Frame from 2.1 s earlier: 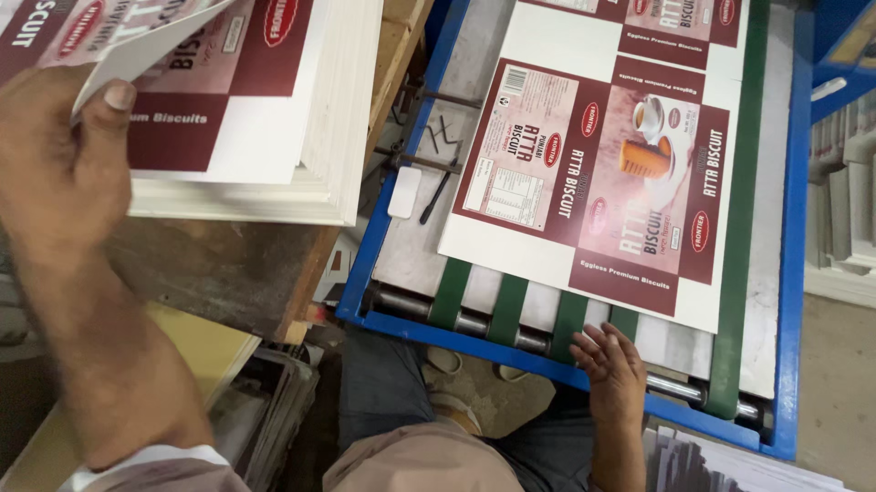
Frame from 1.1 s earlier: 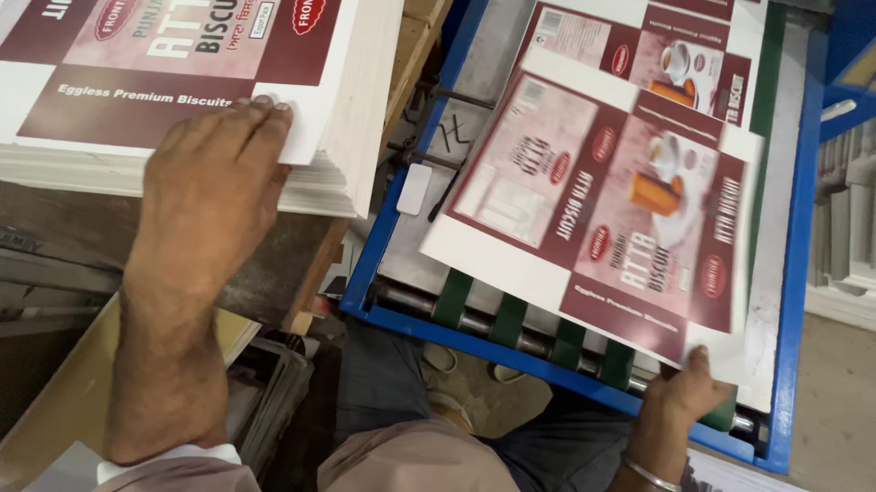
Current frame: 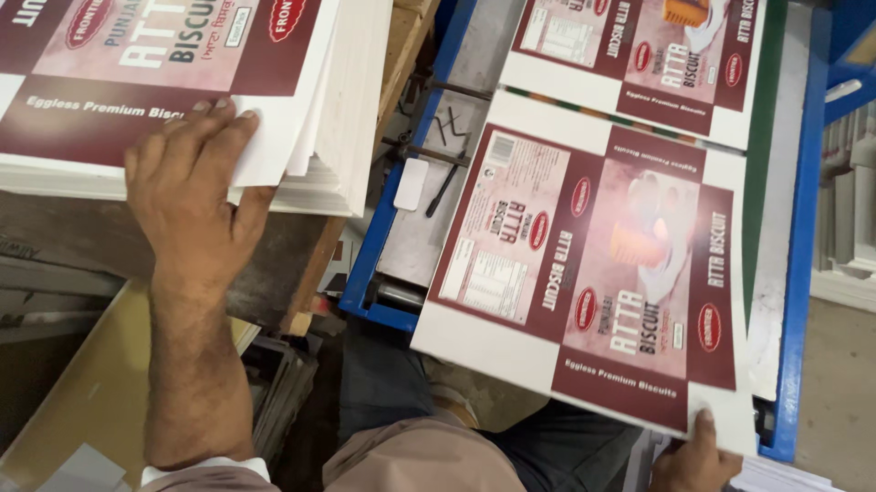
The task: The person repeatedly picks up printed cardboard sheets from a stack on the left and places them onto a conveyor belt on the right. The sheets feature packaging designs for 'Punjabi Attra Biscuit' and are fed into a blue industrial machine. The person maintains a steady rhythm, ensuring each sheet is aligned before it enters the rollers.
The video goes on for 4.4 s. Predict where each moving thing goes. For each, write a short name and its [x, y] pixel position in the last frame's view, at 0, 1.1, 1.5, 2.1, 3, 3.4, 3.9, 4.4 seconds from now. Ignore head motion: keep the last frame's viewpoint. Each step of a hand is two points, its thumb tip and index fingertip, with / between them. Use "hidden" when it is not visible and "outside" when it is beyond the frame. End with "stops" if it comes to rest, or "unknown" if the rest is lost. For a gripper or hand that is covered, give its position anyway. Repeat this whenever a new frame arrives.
printed biscuit carton sheet: [591, 260] [571, 163] [571, 163] [571, 163] [571, 163] [571, 163] [571, 163] hidden
printed biscuit carton sheet: [130, 48] [250, 145] [470, 184] [611, 245] [584, 254] [597, 209] [607, 169] [597, 1]
printed biscuit carton sheet: hidden [62, 105] [62, 105] [62, 105] [133, 59] [143, 44] [144, 43] [91, 31]
left hand: [258, 167]/[250, 121] [469, 349]/[483, 286] outside unknown
right hand: [707, 417]/[719, 416] [543, 328]/[531, 284] [648, 325]/[653, 309] [720, 370]/[710, 357] [709, 408]/[722, 394] [706, 351]/[707, 348] [674, 309]/[672, 296] [597, 296]/[584, 279]

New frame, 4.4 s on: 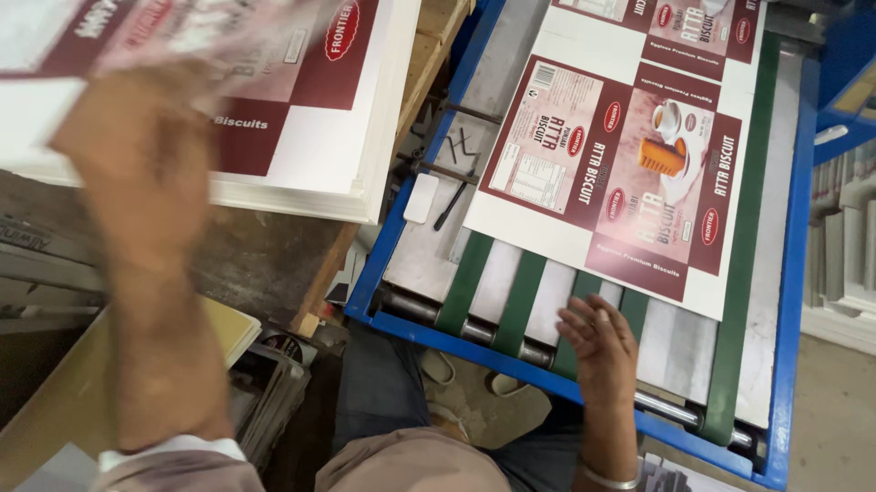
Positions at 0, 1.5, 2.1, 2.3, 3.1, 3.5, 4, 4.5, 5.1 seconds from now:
printed biscuit carton sheet: [137, 41] [578, 283] [593, 235] [634, 76] stops
printed biscuit carton sheet: [267, 89] [189, 69] [172, 74] [168, 78] [319, 138] [561, 180] [596, 266] [582, 275] [560, 256]
printed biscuit carton sheet: hidden hidden hidden hidden [30, 86] [30, 86] [186, 58] [184, 47] [139, 60]
left hand: [203, 102]/[212, 95] [257, 168]/[262, 138] [280, 168]/[261, 147] [270, 179]/[258, 148] [488, 375]/[494, 292] [309, 184]/[292, 135] [307, 185]/[298, 148] [325, 152]/[299, 114] [326, 169]/[293, 123]
right hand: [602, 313]/[589, 296] [688, 455]/[707, 430] [688, 371]/[685, 361] [634, 365]/[625, 355] [576, 292]/[579, 266] [678, 338]/[691, 333] [691, 422]/[700, 428] [683, 443]/[695, 428] [637, 382]/[634, 374]

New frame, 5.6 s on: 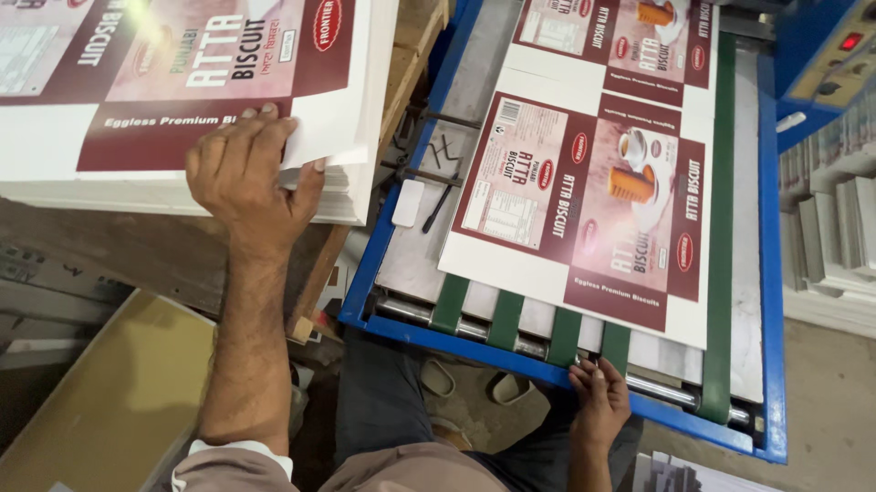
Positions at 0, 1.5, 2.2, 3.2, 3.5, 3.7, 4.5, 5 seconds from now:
printed biscuit carton sheet: [157, 55] [530, 159] [574, 254] [595, 63] stops
printed biscuit carton sheet: hidden [119, 29] [136, 27] [121, 50] [290, 72] [370, 103] [572, 236] [572, 266]
printed biscuit carton sheet: hidden hidden hidden hidden [9, 25] [9, 25] [147, 33] [153, 21]
left hand: [319, 153]/[289, 120] [330, 235]/[308, 171] [273, 150]/[253, 116] [241, 141]/[244, 117] [491, 310]/[492, 245] [436, 289]/[425, 220] [297, 165]/[271, 110] [272, 138]/[250, 95]
right hand: [601, 372]/[602, 360] [660, 297]/[674, 285] [697, 394]/[707, 380] [562, 305]/[550, 289] [521, 277]/[517, 243] [599, 273]/[604, 257] [691, 378]/[704, 370] [685, 413]/[692, 403]

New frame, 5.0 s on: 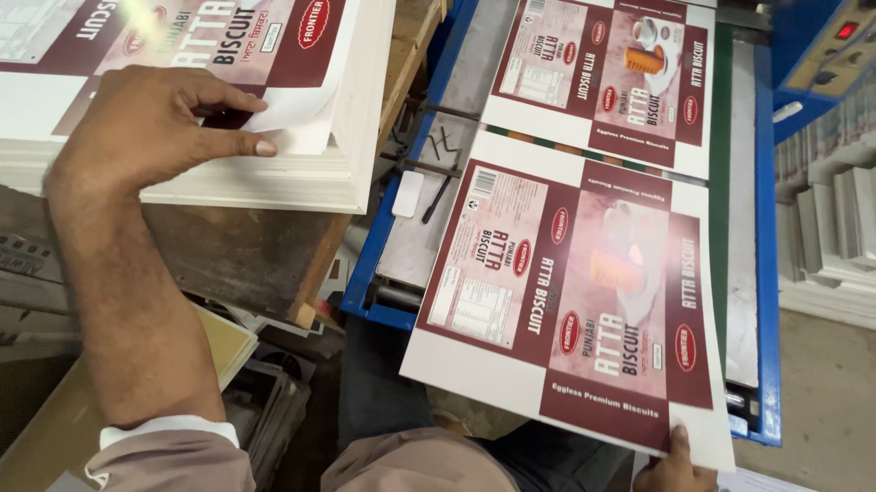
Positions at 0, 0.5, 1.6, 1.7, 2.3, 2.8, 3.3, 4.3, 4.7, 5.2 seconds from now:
printed biscuit carton sheet: [568, 287] [566, 250] [580, 82] stops
printed biscuit carton sheet: [144, 41] [88, 49] [98, 97] [100, 88] [90, 58] [230, 230] [544, 266] [537, 258] stops
printed biscuit carton sheet: hidden hidden hidden hidden [258, 128] [258, 128] [108, 62] [103, 116] [120, 138] [109, 121]
left hand: [268, 151]/[248, 107] [278, 136]/[252, 122] [281, 162]/[256, 141] [281, 163]/[256, 141] [208, 123]/[203, 101] [459, 416]/[466, 337] [262, 173]/[241, 143] [267, 192]/[241, 179] [274, 197]/[243, 181] [255, 220]/[234, 191]
right hand: [684, 430]/[692, 418] [663, 371]/[666, 362] [614, 398]/[622, 388] [613, 397]/[621, 387] [588, 369]/[583, 355] [553, 287]/[548, 268] [678, 383]/[686, 378] [594, 387]/[589, 374] [583, 386]/[581, 375] [576, 392]/[574, 380]

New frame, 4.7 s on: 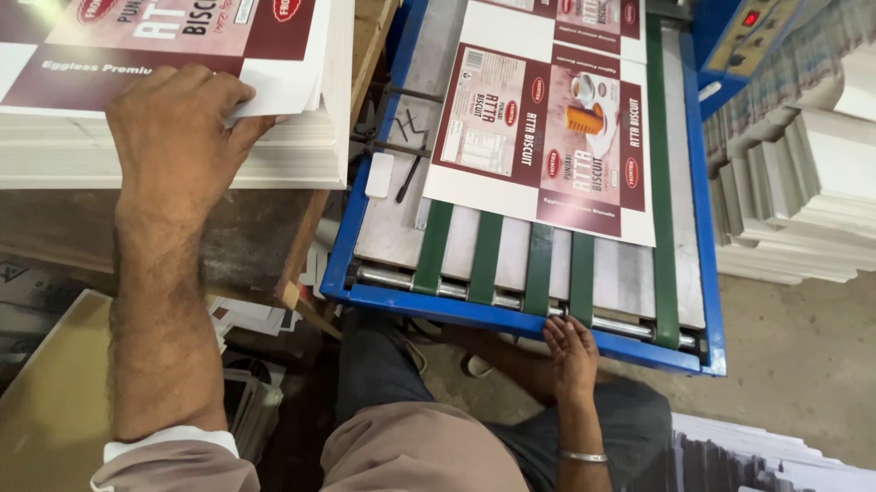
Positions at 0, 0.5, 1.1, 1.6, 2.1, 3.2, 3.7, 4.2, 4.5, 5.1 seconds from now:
printed biscuit carton sheet: [123, 27] [106, 16] [125, 14] [504, 119] [544, 178] outside stops
printed biscuit carton sheet: hidden hidden hidden outside outside outside [405, 45] [558, 146] [539, 166] [546, 130]
left hand: [271, 120]/[240, 100] [251, 152]/[227, 120] [357, 133]/[343, 95] [309, 181]/[284, 124] [245, 140]/[239, 101] [215, 96]/[212, 84] [368, 220]/[351, 162] [263, 139]/[258, 104] [259, 136]/[246, 106] [271, 128]/[241, 93]
right hand: [571, 324]/[568, 316] [565, 330]/[562, 321] [505, 248]/[489, 230] [620, 241]/[631, 230] [650, 301]/[658, 300] [541, 233]/[528, 220] [586, 223]/[596, 205] [660, 278]/[673, 278] [647, 335]/[656, 331] [647, 300]/[653, 299]

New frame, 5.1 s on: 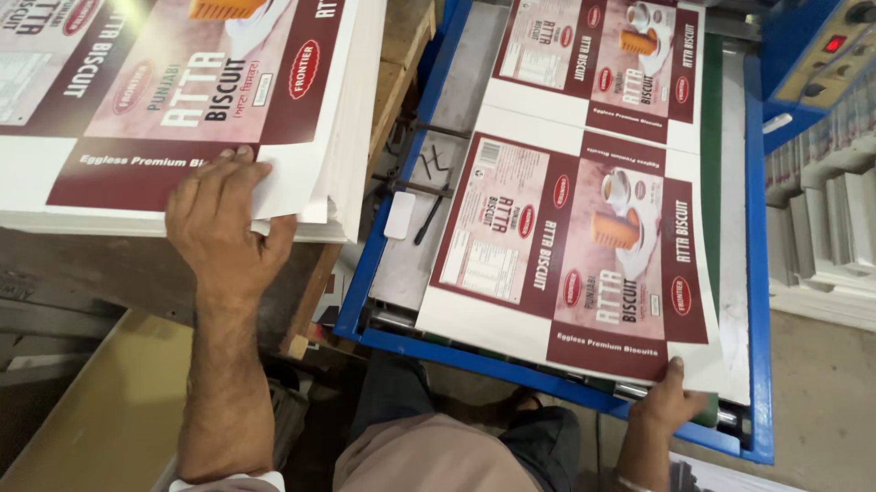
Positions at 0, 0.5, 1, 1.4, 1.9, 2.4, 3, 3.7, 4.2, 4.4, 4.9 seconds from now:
printed biscuit carton sheet: [572, 246] [523, 69] stops
printed biscuit carton sheet: [123, 75] [97, 89] [162, 148] [399, 181] [572, 230] [553, 287] [559, 248] [526, 168] stops
printed biscuit carton sheet: hidden hidden outside outside [105, 93] [126, 97] [119, 99] [143, 123] [417, 184] [542, 203] [585, 254]
left hand: [292, 199]/[265, 165] [272, 208]/[248, 162] [425, 281]/[425, 223] [377, 321]/[371, 268] [282, 212]/[277, 176] [258, 209]/[260, 174] [256, 209]/[258, 173] [328, 209]/[324, 166] [418, 313]/[406, 239] [330, 201]/[298, 143] [285, 182]/[260, 169]
right hand: [680, 362]/[687, 360] [631, 354]/[626, 347] [520, 304]/[502, 275] [627, 295]/[635, 277] [692, 343]/[707, 350] [681, 426]/[692, 408] [682, 366]/[687, 368] [558, 334]/[544, 317] [617, 295]/[620, 273] [668, 329]/[676, 322] [698, 368]/[709, 372]

